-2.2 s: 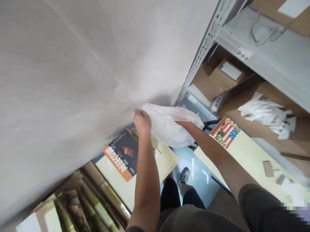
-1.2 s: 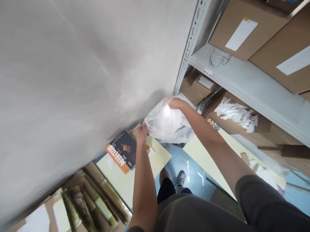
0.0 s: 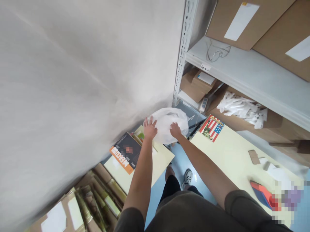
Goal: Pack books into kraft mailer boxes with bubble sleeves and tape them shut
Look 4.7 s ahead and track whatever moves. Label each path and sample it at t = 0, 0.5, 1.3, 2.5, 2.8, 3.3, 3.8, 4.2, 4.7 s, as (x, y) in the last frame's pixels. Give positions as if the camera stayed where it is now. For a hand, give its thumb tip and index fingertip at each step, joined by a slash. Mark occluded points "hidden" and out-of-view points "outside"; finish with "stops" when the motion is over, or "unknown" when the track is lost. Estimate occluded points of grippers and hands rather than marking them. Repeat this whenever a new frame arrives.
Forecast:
large translucent plastic bag: (167, 125) (160, 122) (163, 124) (165, 121) (166, 128) stops
white foam wrapping sleeve: (166, 126) (162, 122) (174, 120) (192, 133) (190, 131) (165, 126) (166, 123) (205, 122) (251, 145)
left hand: (156, 129)/(157, 119) (146, 127)/(143, 112) (150, 125)/(146, 113) (163, 129)/(162, 122) (152, 126)/(154, 124) (137, 115)/(140, 114) (123, 94)/(125, 97) (177, 106)/(182, 102) (248, 165)/(242, 161)
right hand: (171, 130)/(169, 127) (170, 121)/(168, 119) (186, 110)/(187, 113) (206, 131)/(208, 136) (195, 129)/(199, 134) (182, 124)/(187, 128) (192, 121)/(193, 122) (240, 133)/(234, 124) (288, 182)/(274, 163)

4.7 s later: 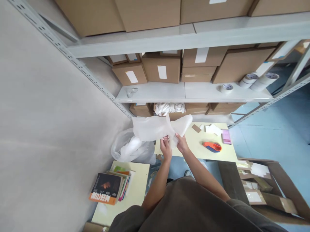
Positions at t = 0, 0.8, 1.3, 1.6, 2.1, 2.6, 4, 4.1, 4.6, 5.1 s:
white foam wrapping sleeve: (160, 128) (174, 135) (170, 135) (173, 134) (180, 137) (181, 144) (181, 144) (181, 143) (184, 143) (184, 143)
book with American flag cover: (164, 127) (164, 127) (164, 127) (164, 127) (164, 127) (164, 127) (164, 127) (164, 127) (163, 127) (158, 127)
left hand: (168, 138)/(169, 137) (175, 142)/(174, 137) (167, 140)/(174, 132) (173, 145)/(177, 139) (174, 145)/(178, 143) (176, 150)/(179, 150) (166, 156)/(167, 147) (165, 153)/(165, 144) (160, 133)/(160, 133) (154, 133)/(153, 131)
right hand: (176, 133)/(176, 129) (179, 137)/(180, 133) (175, 135)/(176, 132) (178, 137)/(181, 133) (189, 145)/(188, 144) (209, 152)/(211, 146) (193, 151)/(193, 144) (191, 149)/(191, 142) (165, 131)/(166, 129) (163, 131)/(165, 128)

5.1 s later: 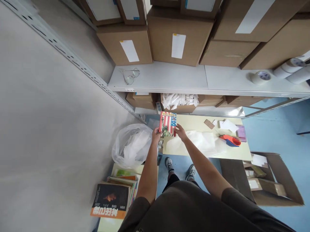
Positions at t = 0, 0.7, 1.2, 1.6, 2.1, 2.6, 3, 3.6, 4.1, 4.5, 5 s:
white foam wrapping sleeve: (196, 142) (196, 142) (196, 142) (198, 143) (199, 142) (203, 142) (202, 140) (201, 142) (199, 142) (199, 140) (207, 139)
book with American flag cover: (168, 124) (180, 129) (176, 140) (175, 140) (176, 139) (183, 137) (192, 137) (191, 139) (192, 140) (193, 138) (204, 137)
left hand: (162, 131)/(162, 128) (172, 137)/(170, 132) (170, 147)/(167, 142) (170, 148)/(168, 148) (170, 148)/(169, 144) (185, 149)/(187, 145) (196, 147)/(196, 146) (189, 147)/(187, 143) (187, 145)/(187, 145) (191, 147)/(190, 144) (208, 148)/(206, 143)
right hand: (174, 128)/(175, 124) (188, 136)/(188, 132) (183, 143)/(184, 141) (181, 152)/(179, 143) (181, 152)/(178, 142) (187, 143)/(185, 143) (198, 141)/(199, 145) (196, 149)/(195, 142) (197, 148)/(196, 142) (195, 146)/(194, 142) (214, 147)/(213, 144)

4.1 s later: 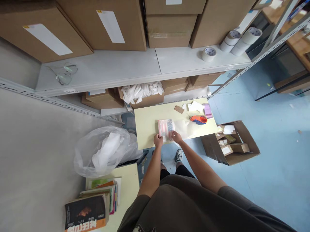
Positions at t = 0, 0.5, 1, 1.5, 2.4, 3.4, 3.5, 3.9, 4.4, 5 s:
white foam wrapping sleeve: (172, 130) (171, 128) (181, 125) (182, 128) (174, 129) (173, 129) (172, 129) (169, 128) (165, 128) (167, 129)
book with American flag cover: (166, 130) (166, 128) (174, 124) (178, 128) (171, 128) (171, 128) (171, 128) (169, 128) stops
left hand: (161, 137)/(161, 136) (164, 137)/(163, 135) (179, 134)/(177, 129) (185, 135)/(184, 133) (174, 136)/(174, 133) (170, 135)/(167, 128) (170, 135)/(164, 128) (169, 135)/(165, 132) (170, 135)/(168, 129) (163, 137)/(164, 131)
right hand: (171, 136)/(170, 131) (170, 135)/(168, 131) (186, 131)/(186, 128) unknown

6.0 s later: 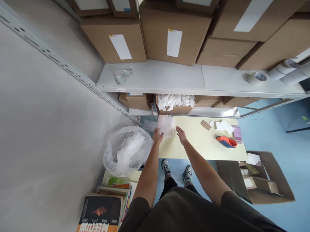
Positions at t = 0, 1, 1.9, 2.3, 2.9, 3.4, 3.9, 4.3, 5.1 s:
kraft mailer box with white label: hidden outside outside outside hidden outside (217, 184) (196, 146) (220, 145)
left hand: (162, 133)/(161, 128) (169, 190)/(162, 181) outside outside outside outside (179, 173)/(175, 165) (177, 149)/(175, 143) (195, 135)/(187, 126)
right hand: (176, 129)/(175, 127) (180, 171)/(174, 160) outside outside outside outside/(166, 217) (213, 166)/(206, 154) (204, 150)/(203, 142) (216, 155)/(213, 154)

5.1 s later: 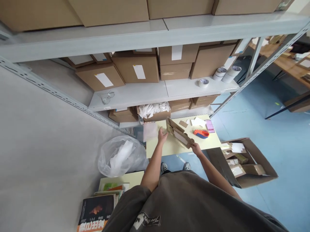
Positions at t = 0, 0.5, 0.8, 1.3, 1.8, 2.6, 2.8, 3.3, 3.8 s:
left hand: (170, 132)/(164, 126) (169, 132)/(163, 126) (169, 135)/(165, 129) (170, 134)/(165, 127) (170, 134)/(166, 134) (168, 132)/(167, 130) (168, 132)/(168, 131) (171, 137)/(169, 133) (172, 139)/(171, 135)
right hand: (188, 144)/(188, 145) (191, 139)/(189, 135) (187, 139)/(188, 130) (187, 138)/(185, 131) (188, 139)/(186, 132) (185, 139)/(185, 134) (186, 138)/(186, 134) (184, 138)/(187, 132) (184, 141)/(190, 134)

